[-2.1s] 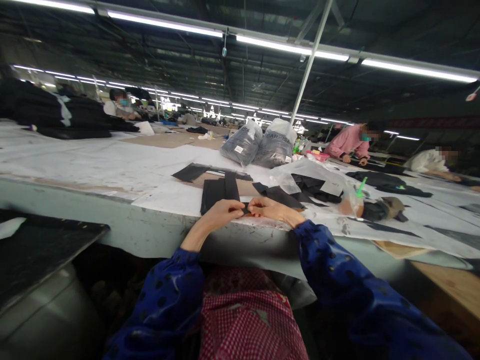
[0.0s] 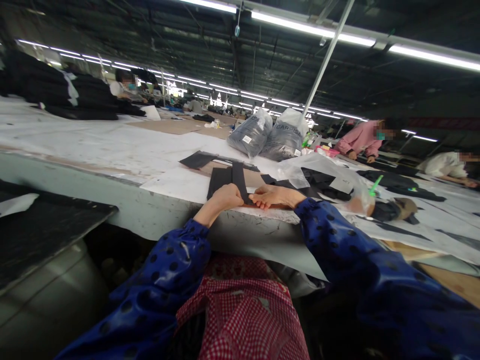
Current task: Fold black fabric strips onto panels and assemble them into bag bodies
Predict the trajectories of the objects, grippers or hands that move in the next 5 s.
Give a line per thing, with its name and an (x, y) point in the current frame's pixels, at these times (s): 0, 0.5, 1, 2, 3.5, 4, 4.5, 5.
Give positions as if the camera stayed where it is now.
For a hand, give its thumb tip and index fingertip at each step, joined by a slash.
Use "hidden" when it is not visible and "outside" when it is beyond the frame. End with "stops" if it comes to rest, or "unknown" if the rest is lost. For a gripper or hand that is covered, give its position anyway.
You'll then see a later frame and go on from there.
left hand: (240, 204)/(239, 207) (240, 203)/(241, 206) (242, 204)/(240, 207) (231, 202)/(232, 199) (232, 201)/(232, 205) (237, 198)/(239, 204) (232, 205)/(231, 201) (231, 199)/(230, 205)
right hand: (243, 200)/(255, 203) (249, 206)/(258, 205) (247, 201)/(250, 199) (240, 204)/(243, 205) (244, 187)/(250, 195) (243, 198)/(243, 200) (242, 201)/(243, 204) (240, 202)/(242, 204)

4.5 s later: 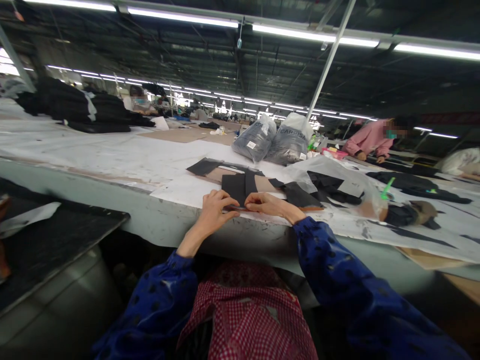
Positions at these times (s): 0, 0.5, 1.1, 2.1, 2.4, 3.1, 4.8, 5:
black-backed orange-brown bag panel: (263, 191) (263, 190) (263, 189) (260, 189) (259, 188) (262, 189) (241, 200) (241, 200)
left hand: (237, 211)/(237, 207) (236, 205)/(235, 212) (236, 205)/(235, 210) (229, 208)/(227, 210) (228, 209)/(227, 210) (226, 203)/(232, 197) (191, 204)/(191, 210) (188, 202)/(191, 207)
right hand: (248, 207)/(248, 210) (246, 209)/(247, 211) (241, 210)/(247, 207) (234, 206)/(247, 209) (234, 209)/(246, 209) (234, 209)/(244, 208) (384, 221)/(385, 220) (383, 222)/(384, 220)

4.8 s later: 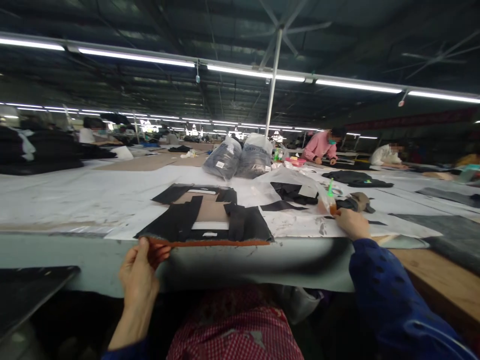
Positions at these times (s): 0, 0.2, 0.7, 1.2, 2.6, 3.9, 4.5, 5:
black-backed orange-brown bag panel: (209, 222) (209, 222) (212, 224) (229, 221) (236, 225) (215, 221) (214, 220) (219, 220)
small white-tipped glue applicator: hidden hidden (341, 203) (188, 228) (177, 224) (272, 254) (277, 246) (332, 217)
left hand: (152, 239)/(153, 246) (149, 237)/(154, 242) (157, 220)/(159, 223) (180, 228)/(184, 224) (184, 233)/(183, 228) (261, 245)/(266, 249) (259, 246)/(264, 249) (219, 247)/(219, 231)
right hand: (335, 215)/(335, 214) (334, 215)/(335, 213) (337, 205)/(334, 207) (194, 224)/(186, 226) (180, 217)/(178, 220) (274, 254)/(270, 257) (277, 250)/(274, 253) (332, 220)/(330, 221)

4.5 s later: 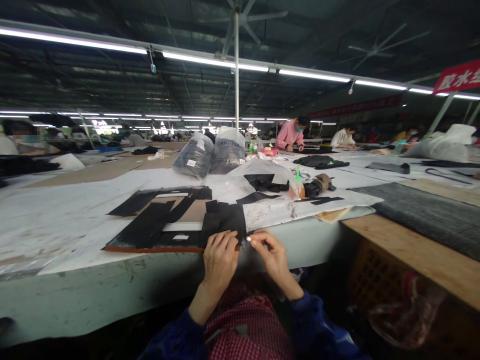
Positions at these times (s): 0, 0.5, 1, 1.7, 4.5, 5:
black-backed orange-brown bag panel: (182, 225) (185, 225) (181, 227) (208, 212) hidden hidden
black bag panel with beige pocket: (161, 198) (161, 198) (161, 198) hidden (163, 204) (153, 229)
small white-tipped glue applicator: (251, 239) (301, 201) hidden hidden hidden hidden
left hand: (234, 243)/(239, 244) (190, 254)/(187, 237) (142, 251)/(137, 234) (117, 211)/(130, 188) (16, 307)/(22, 304) (154, 254)/(164, 254)
right hand: (251, 244)/(248, 246) (301, 203)/(300, 204) (228, 237)/(216, 229) (246, 156)/(245, 149) (188, 206)/(185, 208) (206, 222)/(196, 219)

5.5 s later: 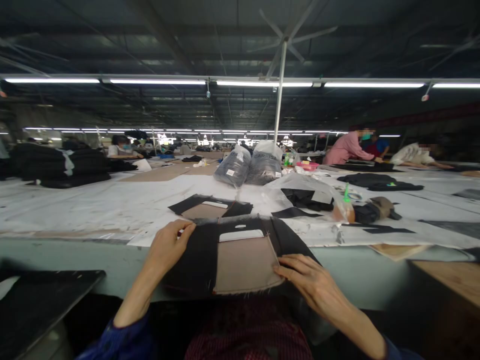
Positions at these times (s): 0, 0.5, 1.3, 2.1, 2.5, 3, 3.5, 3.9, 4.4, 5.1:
black bag panel with beige pocket: (244, 260) (247, 274) (251, 277) (256, 277) (256, 278) (257, 280) (258, 281) (259, 278) (253, 273) (254, 278)
left hand: (193, 225)/(195, 229) (262, 219)/(263, 215) (271, 231)/(276, 233) (277, 238)/(274, 235) (277, 237)/(275, 238) (277, 238)/(275, 240) (281, 232)/(270, 238) (277, 234)/(272, 240) (269, 230)/(265, 239) (259, 221)/(257, 220)
right hand: (291, 274)/(273, 270) (291, 300)/(278, 291) (298, 240)/(293, 230) (292, 244)/(294, 242) (309, 251)/(307, 248) (300, 249)/(296, 258) (283, 249)/(282, 251) (288, 239)/(287, 242) (293, 226)/(290, 222) (269, 239)/(273, 237)

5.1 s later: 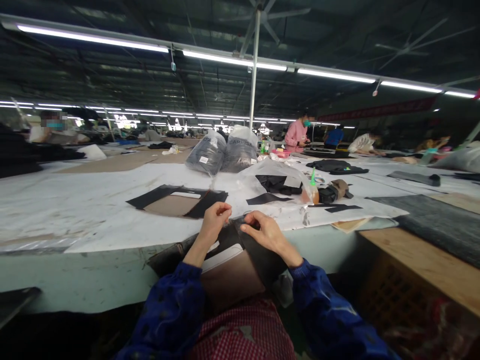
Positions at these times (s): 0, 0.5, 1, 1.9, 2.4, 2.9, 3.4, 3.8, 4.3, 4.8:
left hand: (232, 210)/(230, 209) (215, 203)/(214, 201) (221, 224)/(223, 225) (224, 228)/(227, 232) (224, 225)/(223, 229) (223, 225)/(223, 230) (222, 226)/(222, 229) (222, 225)/(223, 229) (221, 219)/(220, 228) (220, 222)/(221, 229)
right hand: (242, 227)/(246, 225) (239, 226)/(238, 228) (236, 226)/(236, 229) (238, 225)/(232, 226) (236, 229)/(229, 226) (235, 229)/(228, 226) (236, 229)/(227, 227) (233, 221)/(226, 212) (227, 221)/(222, 218) (226, 223)/(227, 229)

